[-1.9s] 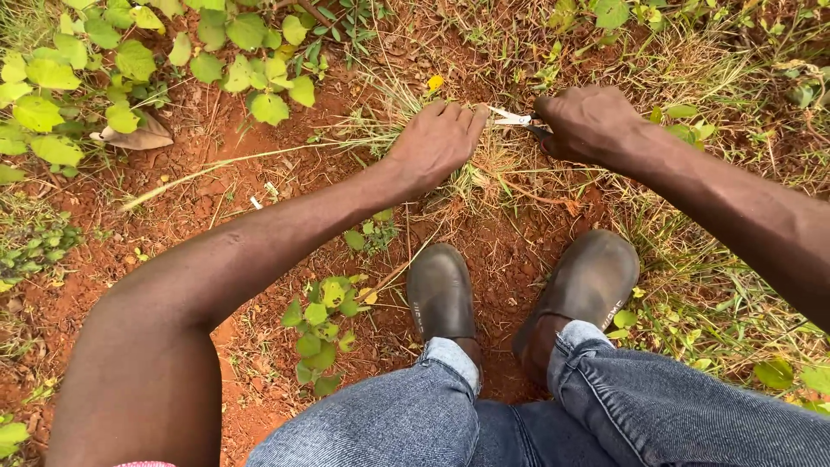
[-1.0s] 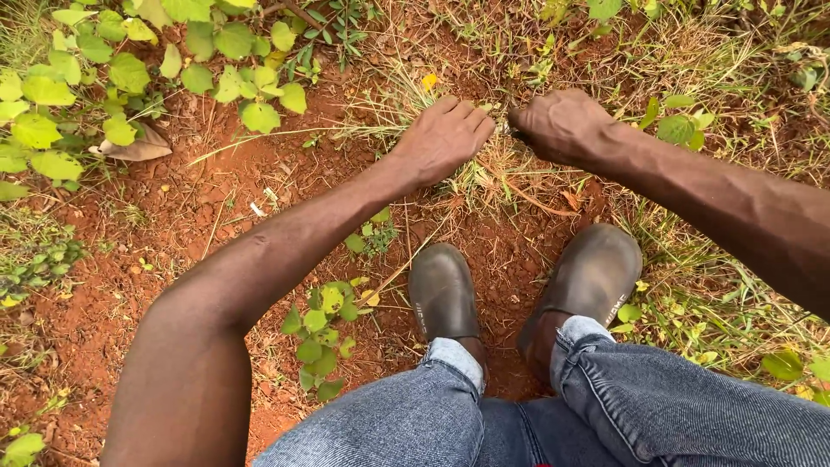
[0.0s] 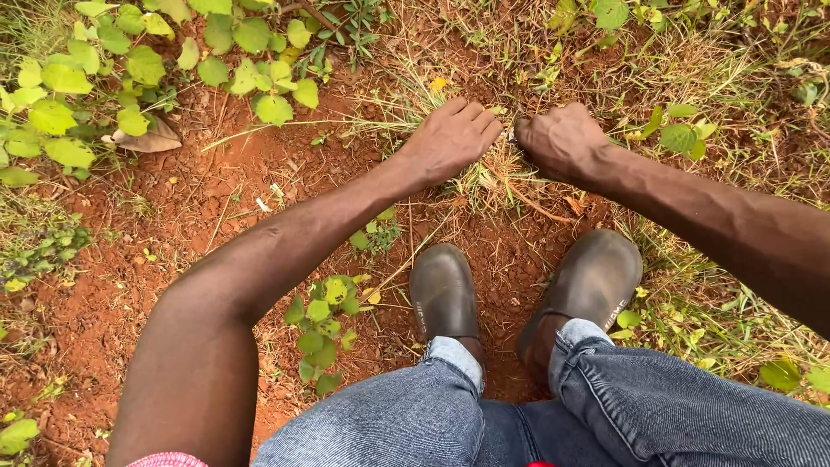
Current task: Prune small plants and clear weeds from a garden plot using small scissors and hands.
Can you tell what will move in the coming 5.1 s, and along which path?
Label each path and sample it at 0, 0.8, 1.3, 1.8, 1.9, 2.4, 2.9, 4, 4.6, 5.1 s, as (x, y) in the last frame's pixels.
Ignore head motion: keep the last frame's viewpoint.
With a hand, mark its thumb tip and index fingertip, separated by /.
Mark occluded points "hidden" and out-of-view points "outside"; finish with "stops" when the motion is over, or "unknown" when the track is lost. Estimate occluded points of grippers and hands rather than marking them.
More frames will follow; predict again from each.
small scissors with black handles: (515, 137) (560, 107) (544, 111) (538, 116) (539, 115) (549, 110) (560, 115) (563, 113) (557, 103) (550, 102)
bunch of grass weeds with roots: (464, 152) (436, 160) (460, 110) (471, 130) (475, 150) (465, 110) (488, 111) (468, 155) (454, 158) (435, 98)
left hand: (477, 132)/(480, 125) (430, 142)/(440, 128) (451, 94)/(449, 88) (443, 124)/(447, 131) (440, 148)/(443, 156) (436, 103)/(467, 87) (442, 120)/(477, 90) (454, 127)/(477, 132) (427, 150)/(435, 145) (399, 82)/(410, 86)
right hand: (526, 135)/(540, 131) (591, 106)/(602, 117) (574, 117)/(582, 122) (551, 136)/(562, 135) (553, 137)/(565, 137) (562, 132)/(573, 134) (567, 137)/(576, 137) (576, 135)/(594, 137) (570, 131)/(580, 129) (559, 127)/(570, 127)

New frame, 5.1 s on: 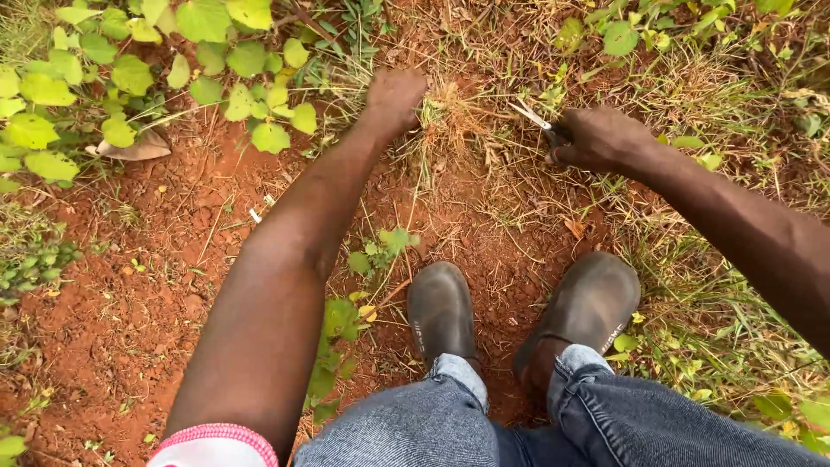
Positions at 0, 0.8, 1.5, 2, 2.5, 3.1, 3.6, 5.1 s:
small scissors with black handles: (545, 126) (546, 120) (549, 123) (558, 124) (564, 127) (596, 122) (622, 117) (631, 115)
bunch of grass weeds with roots: (428, 114) (454, 142) (465, 96) (464, 82) (479, 121) (542, 118) (532, 102) (522, 167)
left hand: (391, 98)/(402, 101) (424, 145)/(427, 140) (430, 104)/(448, 71) (432, 98)/(440, 61) (455, 135)/(453, 108) (503, 122)/(518, 86) (502, 101)/(511, 69) (513, 142)/(531, 154)
right hand: (553, 152)/(564, 150) (558, 152)/(576, 153) (556, 152)/(569, 150) (565, 151)/(581, 151) (580, 151)/(585, 151) (603, 141)/(614, 115) (630, 146)/(646, 128) (632, 140)/(657, 134)

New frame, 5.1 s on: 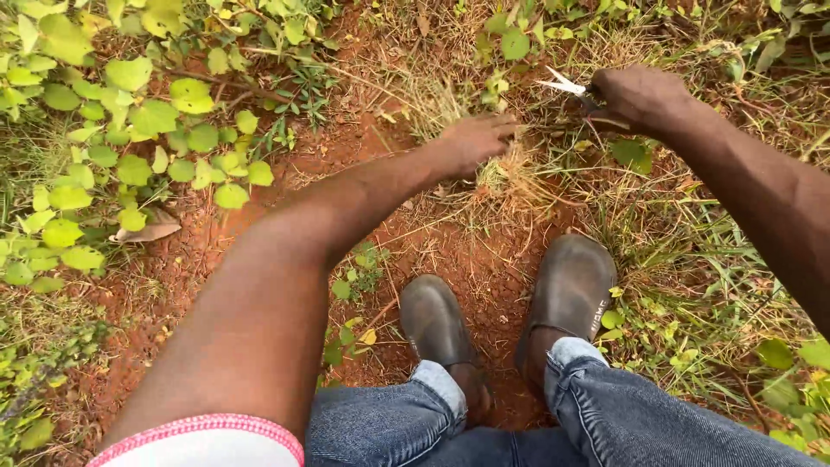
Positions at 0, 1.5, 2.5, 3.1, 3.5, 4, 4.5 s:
small scissors with black handles: (578, 91) (564, 100) (559, 90) (556, 84) stops
bunch of grass weeds with roots: (490, 162) (481, 117) (430, 151) (447, 126) (462, 124) (444, 169) (469, 88)
left hand: (475, 141)/(496, 148) (480, 85)/(487, 74) (427, 136)/(445, 132) (430, 113)/(448, 105) (450, 108)/(476, 94) (423, 154)/(426, 152) (440, 79)/(460, 66)
right hand: (584, 113)/(609, 102) (574, 106)/(596, 109) (577, 98)/(596, 98) (568, 95)/(586, 96) (567, 93)/(580, 95) (567, 96)/(581, 92) (587, 86)/(599, 91)

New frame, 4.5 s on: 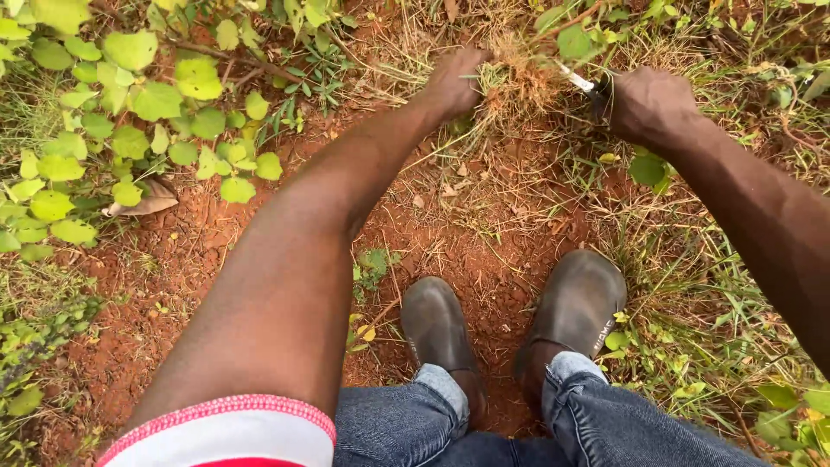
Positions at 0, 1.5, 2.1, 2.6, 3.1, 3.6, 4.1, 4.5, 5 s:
small scissors with black handles: (586, 86) (582, 104) (568, 106) (566, 104) (569, 94) (573, 106) (566, 112) (567, 110) (579, 106)
bunch of grass weeds with roots: (495, 83) (503, 165) (479, 116) (481, 111) (486, 143) (465, 133) (466, 101) (469, 107) (505, 196)
left hand: (466, 71)/(489, 58) (479, 156)/(490, 135) (443, 92)/(458, 78) (452, 99)/(461, 93) (458, 131)/(462, 135) (445, 112)/(443, 117) (439, 80)/(433, 69) (437, 105)/(435, 105) (468, 171)/(472, 175)
right hand: (623, 95)/(635, 102) (596, 126)/(608, 121) (597, 117)/(605, 113) (595, 104)/(591, 103) (597, 110)/(617, 115) (586, 112)/(597, 107) (590, 123)/(593, 119) (589, 118)/(596, 118) (598, 118)/(613, 122)

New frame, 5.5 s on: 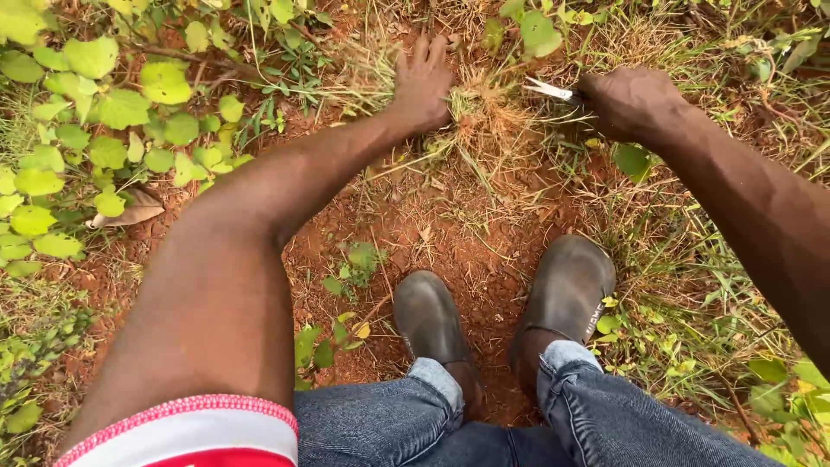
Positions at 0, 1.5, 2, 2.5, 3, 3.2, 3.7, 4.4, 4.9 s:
small scissors with black handles: (564, 93) (558, 87) (571, 92) (555, 88) (576, 117) (601, 107) (651, 115) (622, 112) (644, 123)
bunch of grass weeds with roots: (464, 109) (477, 165) (486, 134) (477, 86) (482, 168) (488, 157) (527, 106) (527, 149) (523, 197)
left hand: (431, 98)/(438, 97) (445, 172)/(469, 132) (448, 129)/(444, 97) (443, 121)/(437, 115) (453, 179)/(463, 163) (466, 145)/(471, 149) (510, 83)/(512, 86) (509, 145)/(519, 120) (498, 174)/(522, 165)
right hand: (584, 100)/(590, 101) (581, 90)/(601, 105) (591, 109)/(601, 105) (582, 104)/(589, 97) (594, 120)/(590, 109) (628, 112)/(621, 104) (670, 131)/(671, 120) (668, 129)/(669, 117) (666, 132)/(664, 122)

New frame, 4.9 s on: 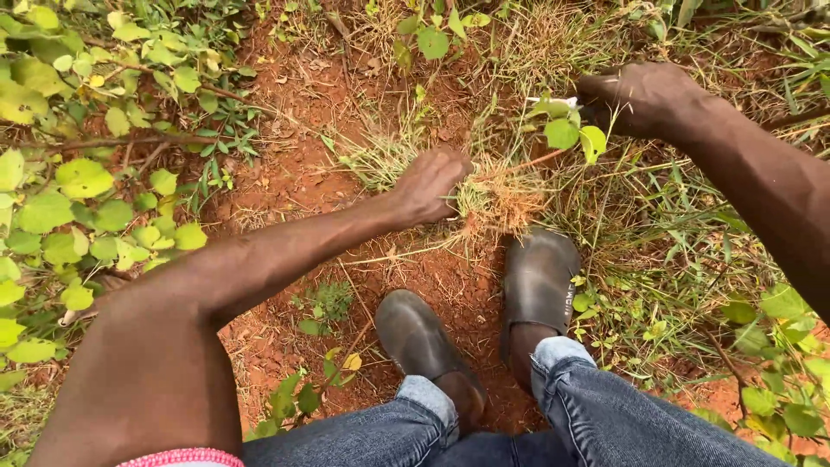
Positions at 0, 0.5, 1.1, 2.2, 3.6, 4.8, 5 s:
small scissors with black handles: (568, 104) (576, 100) (570, 95) (529, 108) (492, 82) (517, 91) (508, 84)
bunch of grass weeds with roots: (475, 197) (474, 168) (505, 95) (427, 197) (400, 226) (495, 220) (453, 177)
left hand: (445, 181)/(466, 167) (442, 160)/(450, 162) (471, 67)/(486, 52) (399, 182)/(421, 178) (382, 212)/(384, 207) (468, 206)/(469, 206) (429, 150)/(436, 135)
right hand: (589, 108)/(586, 99) (594, 111)/(595, 100) (599, 107)/(612, 104) (573, 120)/(554, 90) (524, 81)/(524, 70) (549, 82)/(540, 78) (535, 79)/(540, 80)

